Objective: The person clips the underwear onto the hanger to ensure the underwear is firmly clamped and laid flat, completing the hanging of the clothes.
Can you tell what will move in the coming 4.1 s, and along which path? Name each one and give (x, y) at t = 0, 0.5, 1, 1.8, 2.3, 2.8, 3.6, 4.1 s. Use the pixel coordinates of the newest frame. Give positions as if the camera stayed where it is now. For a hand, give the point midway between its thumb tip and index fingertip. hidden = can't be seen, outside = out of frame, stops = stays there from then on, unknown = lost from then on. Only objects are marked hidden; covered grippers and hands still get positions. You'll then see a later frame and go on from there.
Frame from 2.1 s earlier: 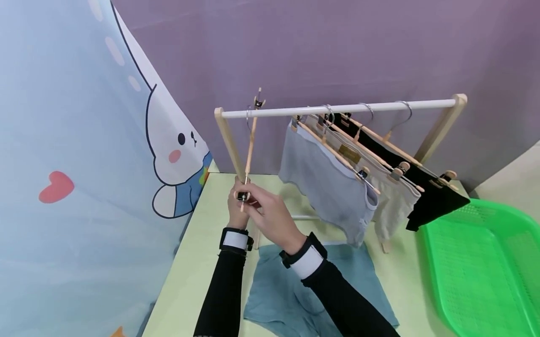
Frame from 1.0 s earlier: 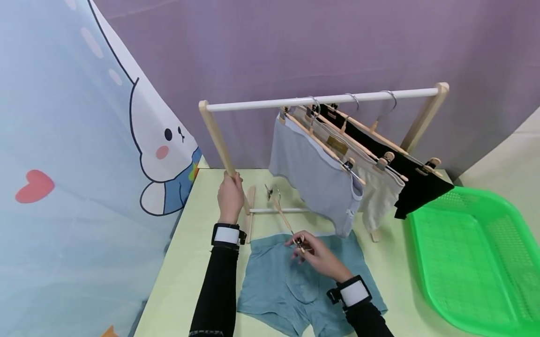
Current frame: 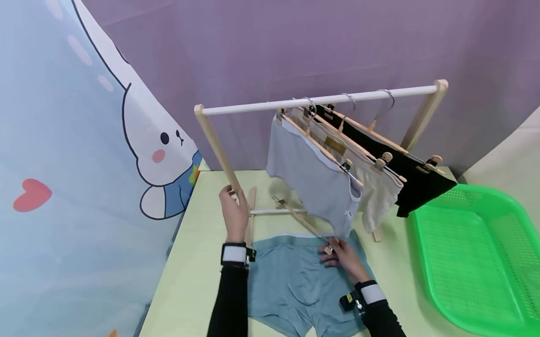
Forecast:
left hand: (234, 189) (274, 211) (270, 221) (323, 218) (341, 215) (335, 218) (340, 218) (297, 220)
right hand: (325, 243) (329, 239) (331, 241) (345, 227) (349, 227) (349, 235) (352, 232) (343, 230)

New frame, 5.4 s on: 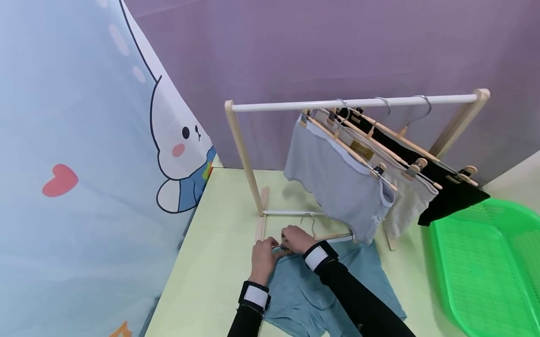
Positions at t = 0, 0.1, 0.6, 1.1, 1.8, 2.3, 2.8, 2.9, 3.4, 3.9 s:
wooden clip hanger: (318, 239) (319, 238) (322, 245) (321, 244) (320, 241) (320, 246) (322, 245) (321, 245) (322, 247) (324, 248)
left hand: (280, 250) (280, 250) (282, 253) (281, 247) (280, 242) (280, 241) (284, 242) (284, 243) (284, 243) (281, 236)
right hand: (281, 244) (281, 245) (283, 241) (285, 239) (289, 233) (287, 238) (320, 235) (336, 236) (356, 249) (361, 258)

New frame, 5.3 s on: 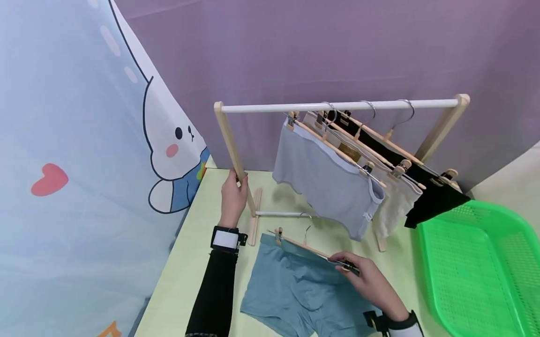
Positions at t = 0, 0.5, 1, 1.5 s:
wooden clip hanger: (305, 246) (300, 216) (299, 151) (287, 149)
teal boxer briefs: (305, 288) (302, 244) (297, 188) (286, 177)
right hand: (331, 264) (328, 242) (326, 186) (308, 182)

